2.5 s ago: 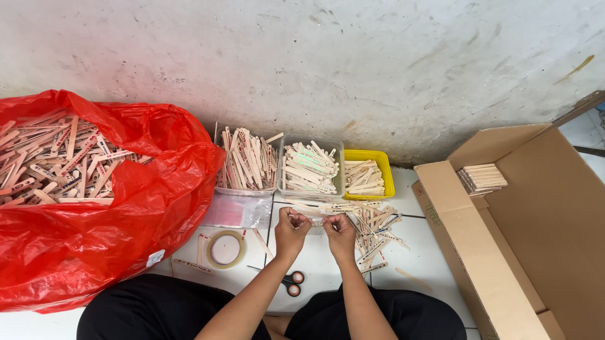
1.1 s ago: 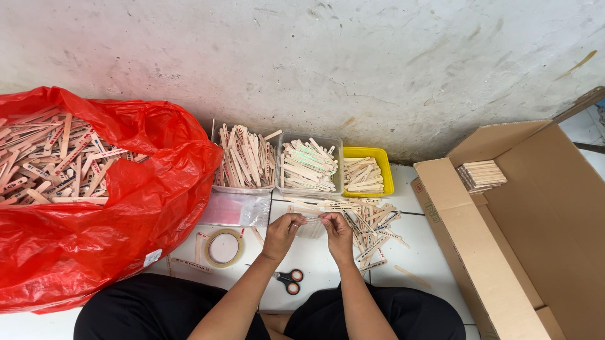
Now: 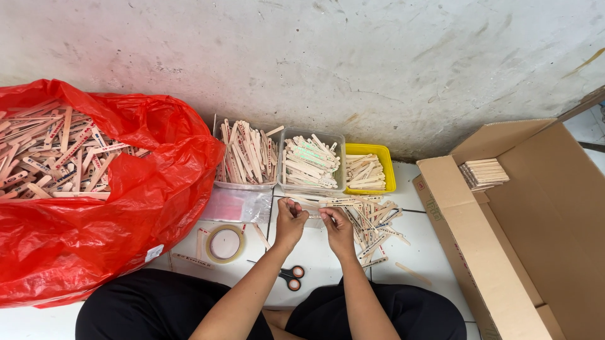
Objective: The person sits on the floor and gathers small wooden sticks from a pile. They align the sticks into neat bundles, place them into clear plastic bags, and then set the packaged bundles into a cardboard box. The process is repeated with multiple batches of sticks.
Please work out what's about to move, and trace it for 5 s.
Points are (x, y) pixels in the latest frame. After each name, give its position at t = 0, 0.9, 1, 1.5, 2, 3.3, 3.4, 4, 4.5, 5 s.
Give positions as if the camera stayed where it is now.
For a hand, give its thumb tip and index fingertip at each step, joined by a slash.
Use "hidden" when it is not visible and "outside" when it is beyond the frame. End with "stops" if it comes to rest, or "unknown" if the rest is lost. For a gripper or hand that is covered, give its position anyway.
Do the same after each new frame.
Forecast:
clear plastic pack of wooden sticks: (313, 219) (314, 220) (314, 220) (313, 222) (319, 228) (322, 235) (322, 236) (317, 223) (318, 213) (317, 216)
left hand: (305, 214)/(294, 204) (312, 223)/(305, 207) (311, 224)/(306, 208) (314, 227)/(313, 211) (316, 231)/(316, 218) (315, 232)/(322, 233) (316, 234)/(324, 236) (306, 219)/(314, 217) (314, 225)/(315, 215) (313, 220)/(314, 214)
right hand: (323, 212)/(320, 209) (319, 221)/(322, 216) (318, 225)/(320, 214) (312, 209)/(313, 208) (326, 216)/(327, 220) (321, 229)/(320, 227) (320, 229)/(320, 227) (313, 230)/(313, 215) (322, 218)/(320, 211) (318, 220)/(316, 214)

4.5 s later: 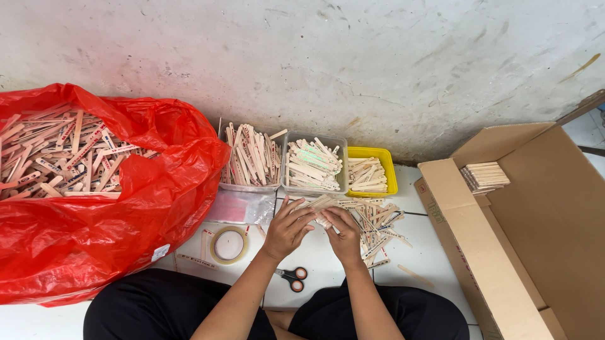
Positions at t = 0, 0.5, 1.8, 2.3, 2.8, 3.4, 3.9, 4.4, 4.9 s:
clear plastic pack of wooden sticks: (320, 213) (318, 216) (328, 213) (341, 214) (332, 217) (315, 218) (321, 221) (318, 224) (378, 192)
left hand: (316, 225)/(318, 215) (315, 220)/(316, 215) (304, 204)/(303, 206) (308, 204)/(307, 206) (321, 205)/(306, 204) (306, 203)/(292, 202) (312, 207)/(303, 213) (300, 208)/(296, 212) (323, 180)/(328, 182)
right hand: (324, 219)/(322, 211) (320, 221)/(318, 215) (334, 215)/(335, 217) (340, 210)/(340, 216) (312, 221)/(323, 208) (315, 218)/(318, 213) (328, 209)/(322, 221) (322, 214)/(322, 222) (356, 191)/(361, 184)

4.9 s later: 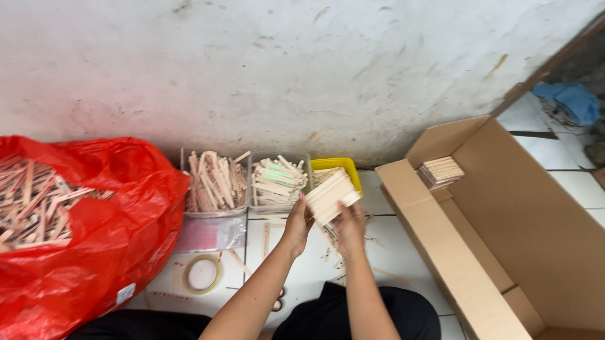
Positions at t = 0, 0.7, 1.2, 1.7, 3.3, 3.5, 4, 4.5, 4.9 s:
clear plastic pack of wooden sticks: (332, 196) (418, 187) (452, 179) stops
bunch of loose wooden sticks: (335, 239) (335, 239) (335, 239) (345, 233) (357, 222) (344, 229) (290, 245) (289, 231) (291, 222)
left hand: (303, 190)/(309, 191) (236, 239)/(248, 239) (244, 225)/(254, 226) (269, 225)/(275, 229) (306, 298)/(341, 339) (309, 243)/(308, 234) (316, 229)/(316, 228) (310, 225)/(304, 224) (317, 228)/(299, 211)
right hand: (336, 197)/(341, 190) (408, 194)/(412, 195) (433, 179)/(437, 177) (327, 219)/(360, 209) (365, 225)/(365, 219) (341, 226)/(343, 216) (295, 242)/(298, 229) (294, 253)/(301, 230) (294, 243)/(295, 225)

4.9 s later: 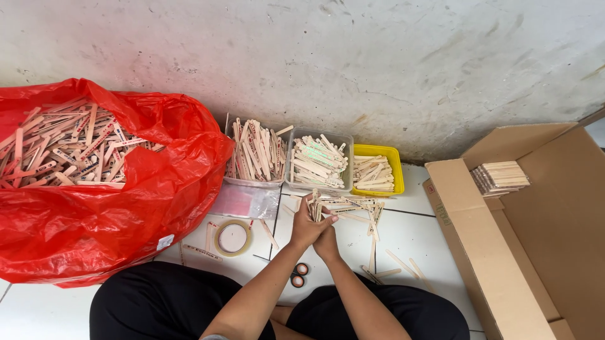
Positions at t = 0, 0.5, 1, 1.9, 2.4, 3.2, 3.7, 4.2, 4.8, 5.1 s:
bunch of loose wooden sticks: (315, 208) (311, 217) (307, 215) (291, 219) (322, 214) (305, 205) (244, 194) (248, 200) (288, 214) (297, 213)
left hand: (336, 216)/(319, 197) (327, 220)/(318, 211) (317, 215)/(314, 215) (307, 209)/(303, 215) (343, 220)/(328, 204) (320, 193)/(312, 188) (260, 182)/(258, 194) (262, 189)/(259, 201) (302, 206)/(298, 211) (311, 203)/(307, 210)
right hand: (310, 229)/(313, 210) (333, 221)/(331, 191) (320, 225)/(307, 204) (355, 224)/(352, 220) (330, 224)/(328, 221) (313, 226)/(325, 198) (310, 243)/(289, 229) (371, 256)/(376, 243) (392, 247)/(404, 247) (374, 249)/(374, 253)

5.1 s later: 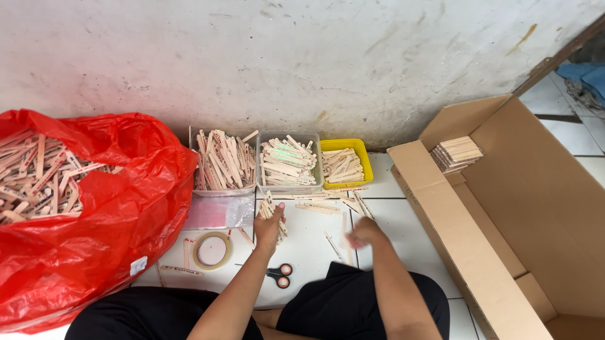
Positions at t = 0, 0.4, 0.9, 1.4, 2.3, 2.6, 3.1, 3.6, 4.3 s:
bunch of loose wooden sticks: (271, 215) (267, 214) (274, 211) (283, 222) (283, 222) (290, 223) (292, 232) stops
left hand: (284, 204)/(281, 211) (282, 201)/(278, 210) (294, 209)/(285, 212) (300, 222)/(292, 220) (294, 225)/(289, 225) (294, 235)/(284, 211) (283, 226)/(292, 219) (281, 223)/(282, 221) (279, 220)/(283, 221)
right hand: (352, 239)/(353, 243) (329, 252)/(335, 245) (337, 230)/(346, 227) (316, 217)/(314, 210) (298, 224)/(286, 204) (280, 221)/(283, 227) (285, 219)/(284, 221) (279, 228)/(277, 227) (281, 226)/(278, 223)

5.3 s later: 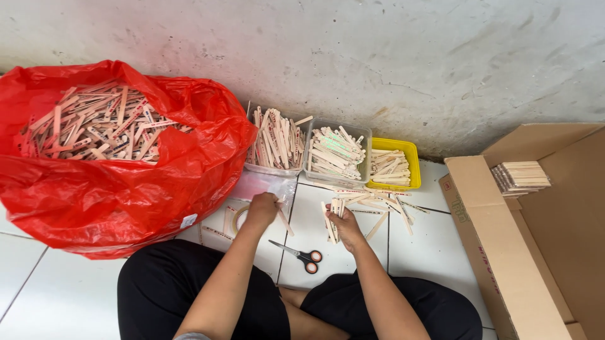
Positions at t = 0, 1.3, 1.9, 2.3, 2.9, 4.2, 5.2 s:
bunch of loose wooden sticks: (334, 219) (335, 219) (335, 213) (324, 211) stops
left hand: (279, 207)/(277, 203) (317, 203)/(319, 200) (319, 203)/(319, 200) (323, 204)/(320, 199) (317, 203)/(314, 197) (313, 199)/(317, 195) (319, 205)/(319, 199)
right hand: (325, 212)/(327, 207) (326, 208)/(327, 204) (338, 199)/(337, 200) (325, 207)/(322, 206) (322, 210)/(318, 202) (322, 204)/(324, 191) (318, 212)/(319, 201)

